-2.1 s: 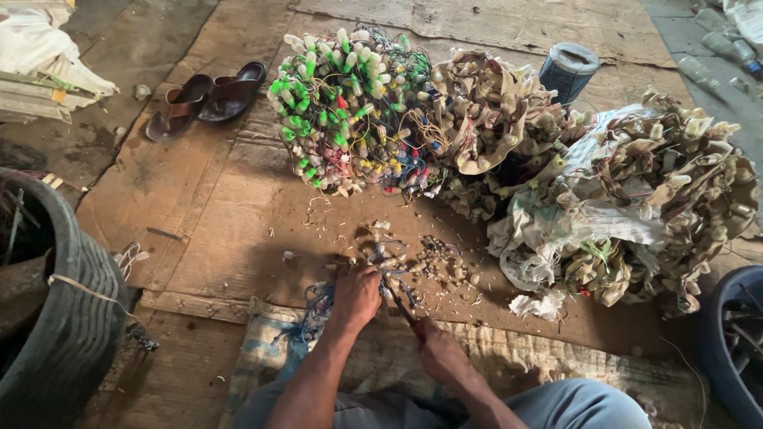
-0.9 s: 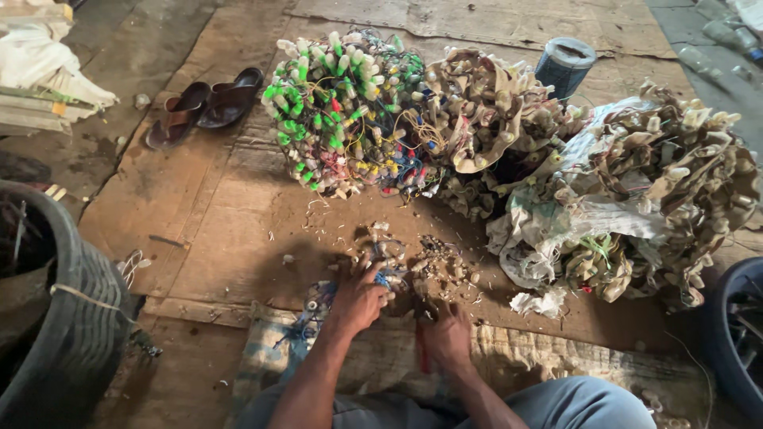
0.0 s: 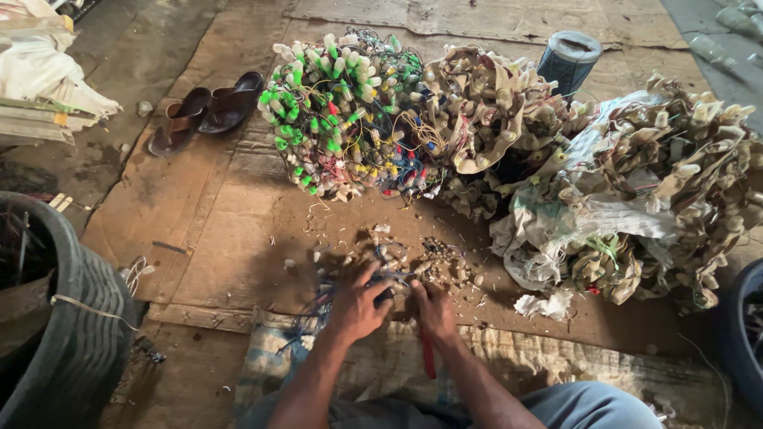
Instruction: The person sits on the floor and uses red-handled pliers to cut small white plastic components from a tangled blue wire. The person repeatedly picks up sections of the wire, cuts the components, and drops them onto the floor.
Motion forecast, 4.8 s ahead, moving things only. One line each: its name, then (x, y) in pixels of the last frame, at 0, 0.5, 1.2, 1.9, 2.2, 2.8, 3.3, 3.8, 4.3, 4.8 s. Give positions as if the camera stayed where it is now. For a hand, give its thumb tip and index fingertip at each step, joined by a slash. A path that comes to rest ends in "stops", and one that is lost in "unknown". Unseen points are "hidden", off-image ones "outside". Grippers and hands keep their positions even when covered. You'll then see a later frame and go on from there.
red-handled pliers: (426, 341) (426, 341) (426, 341) (426, 341) (426, 341) (435, 322) (440, 281) (406, 315) (403, 313) (399, 301)
left hand: (388, 301)/(388, 283) (387, 300)/(392, 298) (389, 294)/(389, 290) (390, 295)/(391, 288) (387, 283)/(381, 285) (377, 274)/(372, 274) (379, 275)/(375, 274) (376, 274)/(370, 275) (377, 277)/(374, 273) (379, 275)/(376, 271)
right hand: (416, 281)/(411, 295) (407, 292)/(406, 285) (408, 287)/(407, 287) (414, 284)/(409, 293) (420, 319)/(440, 307) (434, 323)/(441, 325) (439, 311)/(436, 285) (413, 341)/(403, 318) (418, 338)/(406, 316) (396, 323)/(404, 332)

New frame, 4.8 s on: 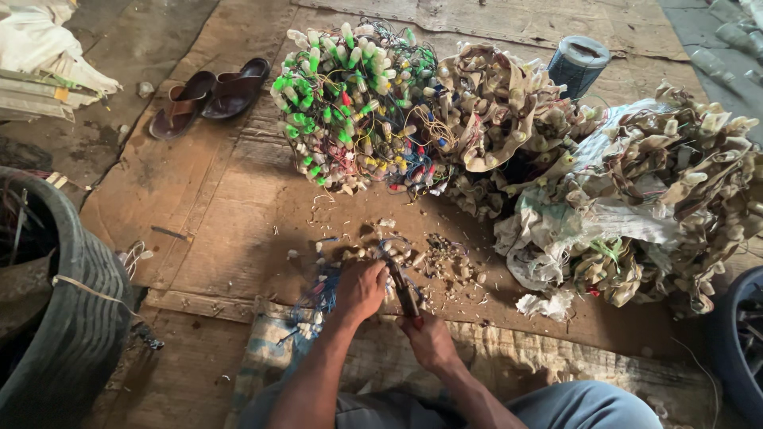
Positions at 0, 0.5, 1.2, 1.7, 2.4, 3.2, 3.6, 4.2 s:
red-handled pliers: (405, 297) (436, 310) (432, 333) (432, 333) (432, 333) (432, 326) (437, 295) (417, 300)
left hand: (386, 270)/(383, 265) (381, 268)/(377, 263) (386, 291)/(391, 277) (394, 287)/(388, 290) (392, 290)/(391, 287) (394, 287)/(393, 283) (389, 286)/(389, 277) (376, 261)/(374, 260)
right hand: (402, 319)/(409, 327) (432, 315)/(442, 313) (409, 283)/(404, 288) (412, 285)/(410, 277) (410, 284)/(405, 285) (425, 296)/(441, 284) (430, 305)/(434, 320) (423, 341)/(423, 333)

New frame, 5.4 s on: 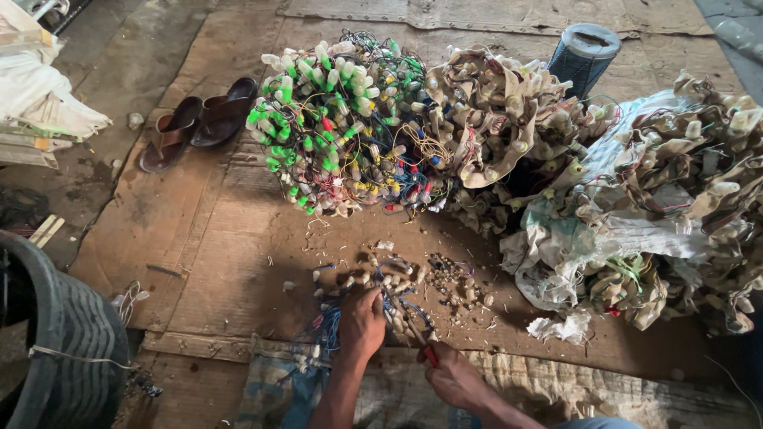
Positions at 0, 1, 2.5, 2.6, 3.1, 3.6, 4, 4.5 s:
red-handled pliers: (418, 340) (418, 326) (442, 372) stops
left hand: (381, 296)/(380, 291) (382, 298)/(382, 293) (393, 311)/(394, 305) (391, 310)/(392, 304) (392, 306)/(390, 304) (392, 309)/(390, 306) (392, 311)/(393, 294) (391, 303)/(391, 295)
right hand: (430, 368)/(421, 359) (415, 343)/(426, 369) (408, 296)/(407, 305) (406, 301)/(403, 298) (414, 295)/(409, 294) (414, 297)/(413, 287) (406, 301)/(403, 299) (428, 327)/(439, 317)

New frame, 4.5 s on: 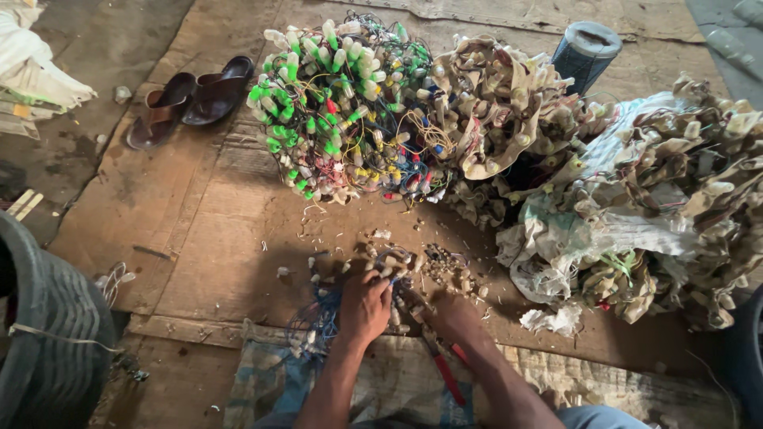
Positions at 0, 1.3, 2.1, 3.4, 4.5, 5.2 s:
red-handled pliers: (442, 356) (415, 321) (417, 316) (440, 293) (437, 330) (437, 330)
left hand: (390, 290)/(389, 282) (381, 282)/(376, 275) (378, 283)/(375, 275) (395, 301)/(402, 289) (394, 304)/(400, 293) (393, 307)/(394, 301)
right hand: (424, 315)/(433, 306) (422, 343)/(420, 332) (427, 331)/(419, 332) (435, 308)/(445, 317) (415, 294)/(410, 295) (415, 294)/(415, 289)

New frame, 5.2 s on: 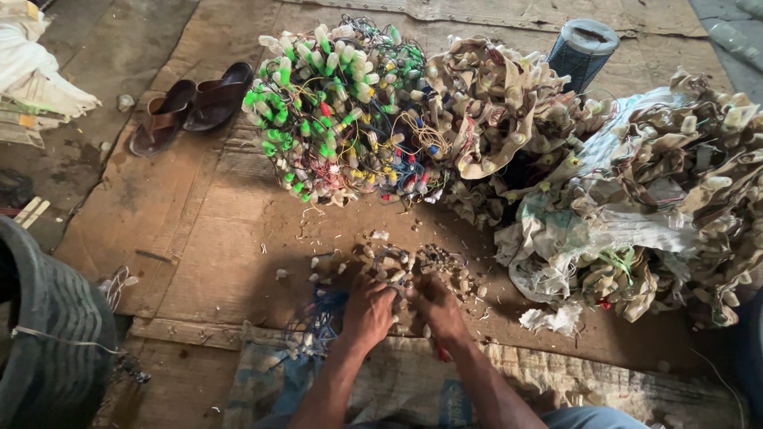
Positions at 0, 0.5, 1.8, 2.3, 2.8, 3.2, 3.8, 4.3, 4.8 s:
red-handled pliers: (434, 330) (434, 330) (440, 322) (409, 302) (402, 309) (403, 309) (439, 300) (450, 308) (463, 316)
tangled blue wire with white components: (346, 304) (345, 304) (342, 306) (332, 305) (329, 307) (330, 306) (335, 303) (338, 306) (343, 311)
left hand: (390, 307)/(390, 301) (389, 305)/(391, 301) (393, 288)/(386, 294) (362, 270)/(362, 265) (367, 273)/(366, 277) (370, 277)/(366, 281) (384, 285)/(377, 270) (388, 289)/(382, 276) (391, 303)/(394, 294)
right hand: (411, 293)/(412, 289) (421, 305)/(413, 292) (441, 317)/(464, 309) (412, 318)/(417, 336) (403, 330)/(419, 339) (398, 330)/(420, 329) (440, 307)/(446, 317) (414, 282)/(401, 261) (405, 284)/(406, 296)

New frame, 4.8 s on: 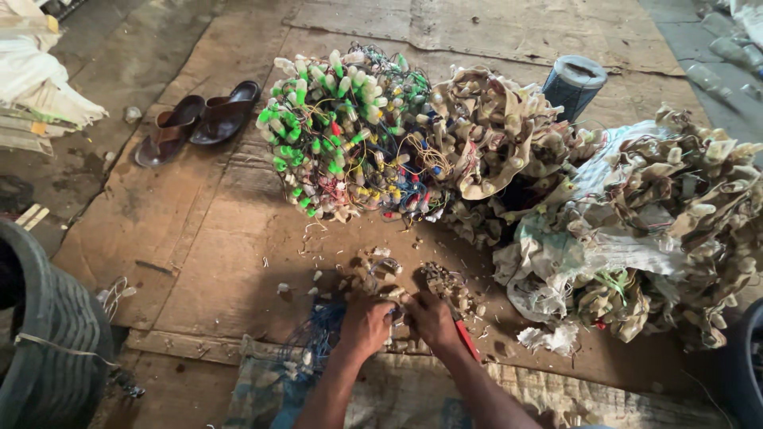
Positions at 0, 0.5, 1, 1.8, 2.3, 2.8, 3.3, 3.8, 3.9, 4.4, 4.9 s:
red-handled pliers: (460, 328) (460, 328) (460, 328) (460, 328) (446, 325) (439, 301) (420, 334) stops
left hand: (391, 315)/(394, 306) (389, 316)/(393, 309) (390, 312)/(392, 307) (398, 309)/(398, 302) (398, 301)/(396, 295) (393, 297)/(391, 290) stops
right hand: (405, 296)/(405, 308) (412, 298)/(410, 307) (429, 299)/(425, 299) (417, 296)/(412, 296) (446, 334)/(467, 303) (442, 333)/(443, 353) (422, 367)/(422, 362) (421, 368)/(425, 367) (420, 367)/(427, 370) (427, 367)/(431, 365) (426, 358)/(441, 351)

